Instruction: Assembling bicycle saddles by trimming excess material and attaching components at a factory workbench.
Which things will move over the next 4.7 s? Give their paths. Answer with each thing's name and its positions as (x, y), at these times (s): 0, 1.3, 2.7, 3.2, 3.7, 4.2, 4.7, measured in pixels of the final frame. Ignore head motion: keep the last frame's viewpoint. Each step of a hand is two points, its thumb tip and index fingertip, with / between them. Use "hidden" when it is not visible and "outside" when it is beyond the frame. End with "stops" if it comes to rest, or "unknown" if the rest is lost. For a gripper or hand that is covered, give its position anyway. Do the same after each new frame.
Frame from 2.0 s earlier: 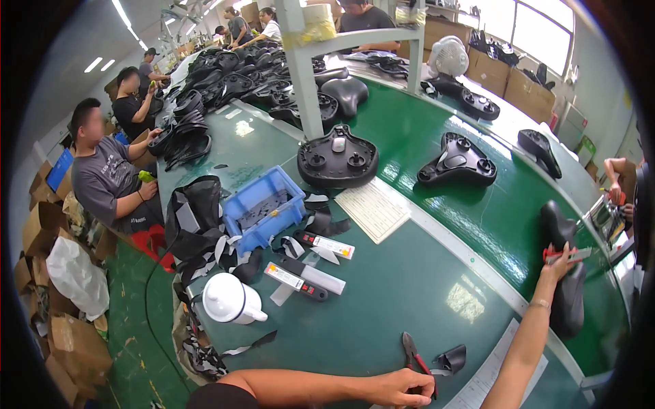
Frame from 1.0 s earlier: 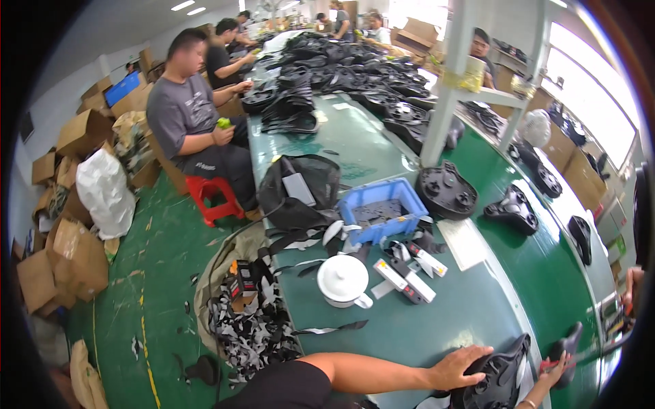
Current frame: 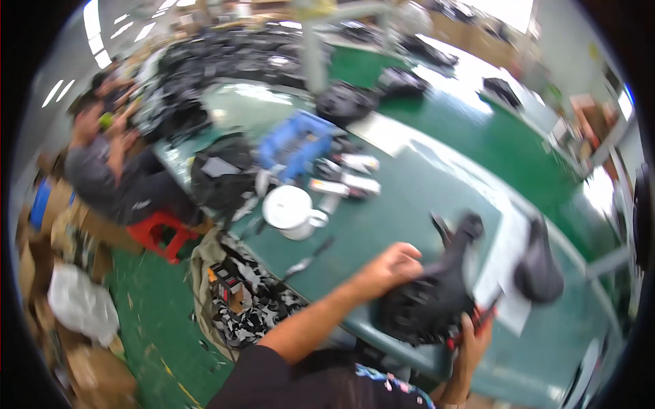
red utility knife: (477, 322) (450, 310) (452, 313) (460, 295) (460, 347) (445, 378) (476, 296)
black bicycle saddle: (430, 297) (383, 314) (401, 310) (416, 319) (407, 330) (410, 340) (417, 305)
black and grey trim strip: hidden (430, 285) hidden (397, 279) (364, 299) (465, 266) (401, 251)
left hand: (416, 267)/(418, 258) (375, 308)/(365, 278) (441, 273)/(435, 266) (395, 260)/(409, 283) (410, 280)/(409, 267) (460, 210)/(467, 227) (416, 263)/(417, 238)
right hand: (466, 316)/(478, 303) (442, 330)/(472, 305) (450, 338)/(459, 310) (473, 312)/(461, 288) (463, 369)/(468, 341) (433, 394)/(453, 371) (455, 303)/(483, 291)

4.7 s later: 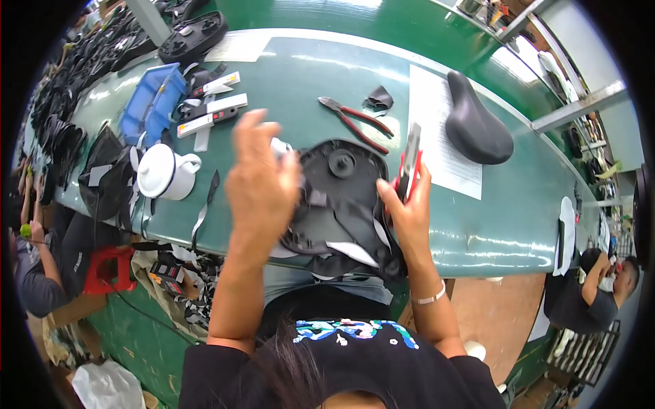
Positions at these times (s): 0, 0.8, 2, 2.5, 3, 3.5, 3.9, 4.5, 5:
red utility knife: (409, 169) (421, 257) (390, 195) (467, 115) (497, 162) (364, 280) (402, 213) (379, 263) (392, 179)
black bicycle saddle: (340, 204) (323, 200) (315, 204) outside outside stops
black bicycle saddle with green sticker: (476, 125) (476, 125) (476, 125) (476, 125) (478, 123) (333, 189) (298, 202) (298, 219) (299, 231)
folded black leather scrap: (379, 99) (379, 99) (379, 99) (379, 99) (414, 206) hidden hidden hidden hidden
black and grey trim strip: (281, 150) (262, 147) (276, 149) (326, 247) hidden hidden hidden hidden hidden
left hand: (309, 156)/(294, 126) (360, 197)/(351, 163) (254, 142)/(260, 150) (349, 169)/(345, 156) (396, 209)/(400, 207) (285, 148)/(303, 145) (296, 148)/(294, 141) (275, 176)/(270, 171) (249, 205)/(217, 192)
right hand: (385, 185)/(415, 160) (425, 269)/(430, 237) (373, 211)/(388, 193) (453, 113)/(456, 106) (490, 152)/(498, 145) (378, 267)/(374, 248) (401, 229)/(405, 197) (379, 283)/(386, 249) (393, 172)/(389, 151)

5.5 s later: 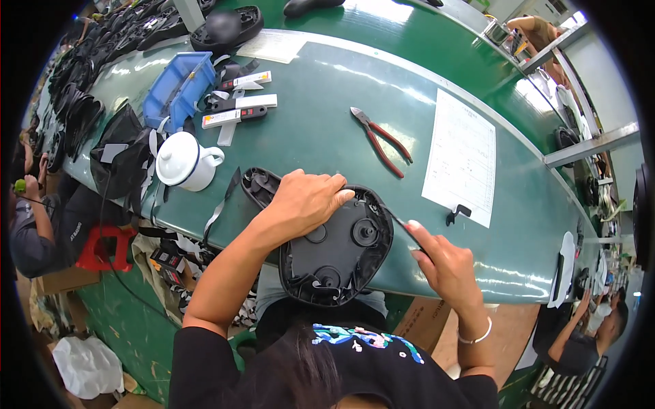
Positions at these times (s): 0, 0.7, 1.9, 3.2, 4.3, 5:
red utility knife: (411, 233) (410, 289) (420, 214) (418, 221) (410, 268) (442, 218)
black bicycle saddle with green sticker: (330, 243) (335, 255) (334, 214) (351, 253) (346, 246) (345, 39)
small black leather offcut: (458, 214) (458, 214) (458, 214) (458, 214) (458, 214) (408, 225)
long black trim strip: hidden hidden (344, 209) (372, 209) (363, 188) (295, 83)
left hand: (348, 194)/(338, 185) (342, 201)/(328, 198) (372, 187)/(362, 190) (359, 215)/(348, 209) (343, 158)/(344, 174) (332, 150)/(327, 153)
right hand: (422, 249)/(419, 218) (410, 300)/(425, 265) (414, 234)/(427, 199) (431, 235)/(410, 207) (415, 291)/(421, 255) (442, 214)/(442, 201)

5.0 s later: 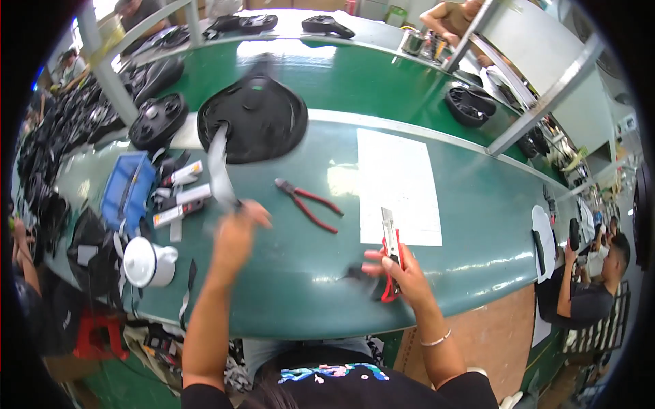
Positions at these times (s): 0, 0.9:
red utility knife: (391, 256) (457, 116)
black bicycle saddle with green sticker: (253, 118) (265, 73)
long black trim strip: (220, 174) (386, 258)
left hand: (266, 228)/(265, 230) (381, 254)/(370, 252)
right hand: (388, 253)/(387, 239) (453, 115)/(460, 113)

